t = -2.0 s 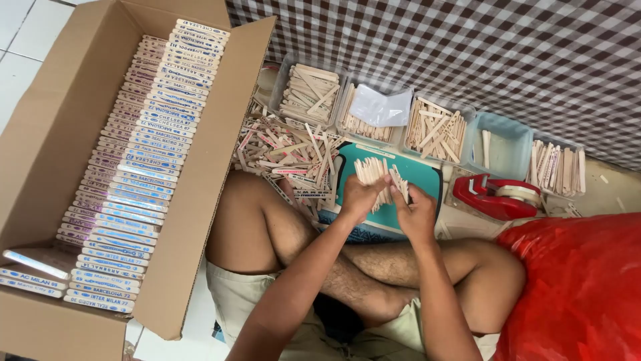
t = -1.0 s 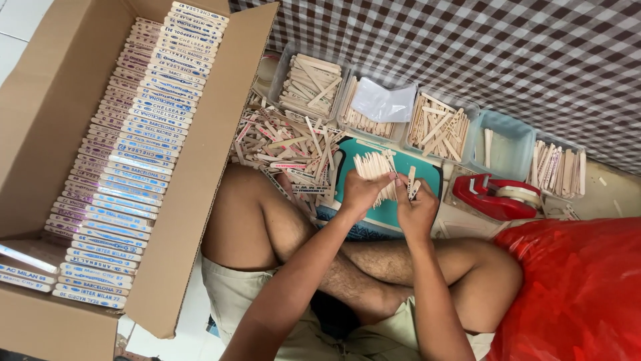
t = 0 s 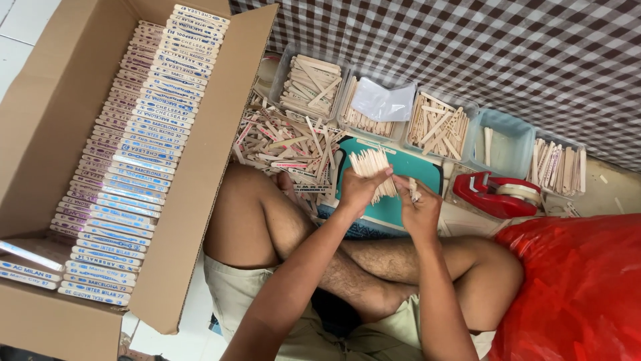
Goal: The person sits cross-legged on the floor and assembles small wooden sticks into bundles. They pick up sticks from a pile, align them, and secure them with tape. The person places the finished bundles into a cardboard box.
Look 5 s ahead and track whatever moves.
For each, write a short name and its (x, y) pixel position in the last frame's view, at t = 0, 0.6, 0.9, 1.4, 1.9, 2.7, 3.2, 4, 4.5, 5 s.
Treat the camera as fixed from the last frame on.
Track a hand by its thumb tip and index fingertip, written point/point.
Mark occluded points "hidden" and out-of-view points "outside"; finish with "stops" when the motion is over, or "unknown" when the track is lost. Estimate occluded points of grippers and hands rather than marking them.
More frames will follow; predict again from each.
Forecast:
large bundle of wooden sticks: (373, 168) (378, 171) (405, 192) (389, 192) hidden hidden (389, 192) (386, 182) (388, 178) (374, 161)
small bunch of printed wooden sticks: (414, 191) (429, 182) (434, 188) (442, 198) stops
left hand: (398, 170)/(387, 164) (401, 184)/(392, 172) (409, 196)/(415, 187) (403, 206)/(408, 193) (400, 201)/(407, 193) (411, 197)/(413, 189) (411, 199)/(409, 199) (406, 174)/(402, 165) (400, 169)/(396, 162) (389, 158)/(388, 160)
right hand: (398, 183)/(392, 176) (429, 192)/(428, 188) (438, 159)/(433, 155) (390, 158)/(382, 167) (379, 165)/(379, 160) (365, 145)/(372, 130) (398, 140)/(394, 141) (397, 190)/(403, 184) (382, 195)/(408, 176) (375, 189)/(387, 154)

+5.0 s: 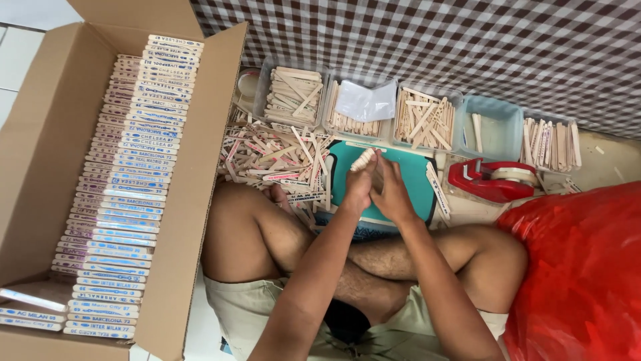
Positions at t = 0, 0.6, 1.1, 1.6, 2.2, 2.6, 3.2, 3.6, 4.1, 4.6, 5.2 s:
large bundle of wooden sticks: (365, 162) (372, 166) (368, 180) (367, 183) (376, 182) (377, 178) (376, 181) (377, 185) (374, 177) (376, 177) (381, 180)
small clear plastic bag: hidden hidden hidden hidden hidden (367, 102) (362, 75) (364, 181) (358, 190) (349, 179) (350, 174)
left hand: (379, 158)/(379, 160) (372, 159)/(370, 154) (362, 193)/(372, 166) (362, 193)/(371, 171) (375, 129)/(376, 122) (360, 105)/(360, 105) (350, 84)/(350, 78) (354, 165)/(361, 159) (365, 162)/(354, 157) (359, 98)/(354, 87) (364, 213)/(372, 181)
right hand: (369, 190)/(377, 154) (368, 190)/(377, 164) (365, 191)/(374, 168) (367, 196)/(373, 170) (372, 198)/(374, 173) (375, 195)/(375, 169) (373, 196)/(374, 172) (373, 200)/(381, 162) (371, 197)/(363, 188) (372, 196)/(363, 182) (376, 194)/(373, 172)

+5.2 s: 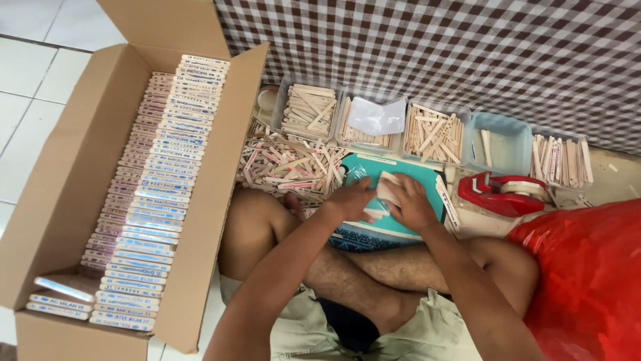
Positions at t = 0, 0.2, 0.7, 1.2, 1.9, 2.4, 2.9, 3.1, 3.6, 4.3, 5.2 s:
large bundle of wooden sticks: (389, 189) (396, 188) (389, 200) (404, 188) (400, 184) (399, 184) (398, 183) (398, 184) (400, 182) (401, 180) (391, 189)
small clear plastic bag: (359, 183) (367, 186) (366, 174) (371, 183) (374, 181) (375, 178) (374, 183) (374, 184) (375, 183) (381, 189) (370, 192)
left hand: (372, 220)/(380, 190) (367, 208)/(363, 187) (366, 192)/(357, 171) (363, 188)/(370, 179) (373, 183)/(380, 177) (375, 184)/(374, 183) (376, 184)/(374, 180) (375, 183)/(376, 178) (374, 181)/(376, 174) (385, 194)/(382, 181) (376, 183)/(376, 174)
right hand: (384, 202)/(381, 180) (391, 200)/(396, 174) (384, 212)/(382, 191) (398, 200)/(406, 180) (392, 195)/(403, 183) (392, 195)/(404, 184) (392, 195)/(403, 184) (392, 196)/(402, 185) (394, 194)/(406, 184) (394, 190)/(407, 180) (384, 202)/(396, 186)

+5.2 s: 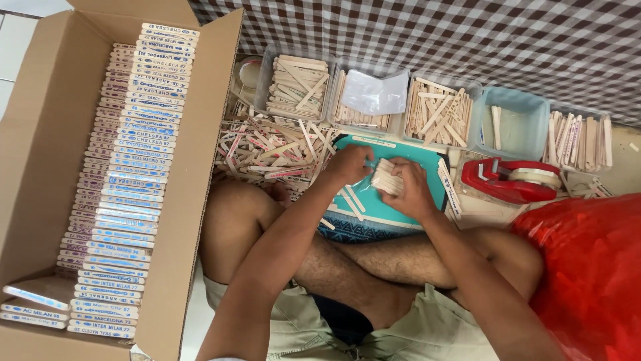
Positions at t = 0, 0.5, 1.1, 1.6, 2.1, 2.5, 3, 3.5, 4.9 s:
left hand: (372, 169)/(372, 159) (371, 156)/(369, 154) (371, 167)/(368, 156) (371, 168)/(370, 156) (372, 164)/(370, 155) (375, 166)/(371, 154) (377, 174)/(379, 156) (363, 189)/(371, 162) (374, 194)/(381, 167)

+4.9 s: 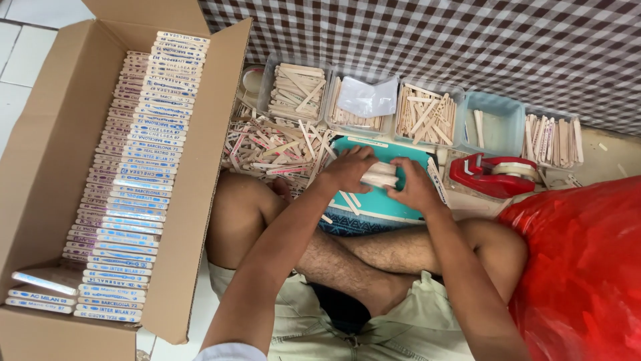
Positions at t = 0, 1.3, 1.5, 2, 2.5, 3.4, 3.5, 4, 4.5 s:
handful of red-printed wooden sticks: hidden hidden hidden (402, 184) (401, 206) stops
right hand: (387, 189)/(392, 163) (385, 183)/(382, 174) (385, 182)/(381, 173) (412, 190)/(411, 180) (413, 199)/(416, 188) (406, 183)/(406, 172) (403, 183)/(401, 175) (423, 190)/(415, 183) (398, 187)/(405, 176)

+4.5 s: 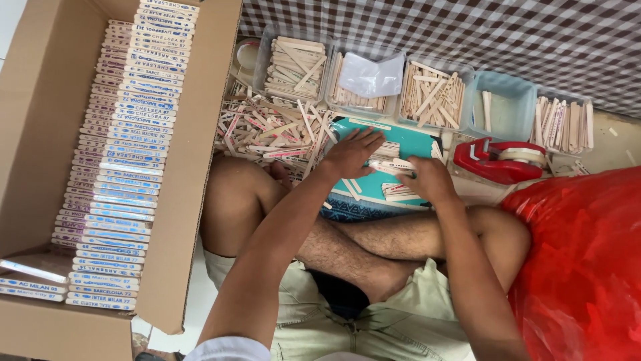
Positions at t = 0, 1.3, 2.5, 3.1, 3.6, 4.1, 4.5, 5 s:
pair of printed wooden sticks: hidden hidden (429, 151) (409, 150) (400, 152) (427, 151) (413, 146) (419, 140)
left hand: (374, 171)/(385, 139) (377, 166)/(386, 143) (376, 163)/(385, 142) (376, 163)/(388, 142) (369, 162)/(388, 139) (374, 161)/(387, 138) (381, 160)/(390, 139) (385, 155)/(388, 134)
right hand: (400, 172)/(408, 160) (405, 178)/(394, 167) (409, 154)/(414, 150) (395, 167)/(401, 146) (387, 168)/(393, 144) (411, 161)/(413, 159) (397, 154)/(393, 150) (401, 152)/(396, 140)

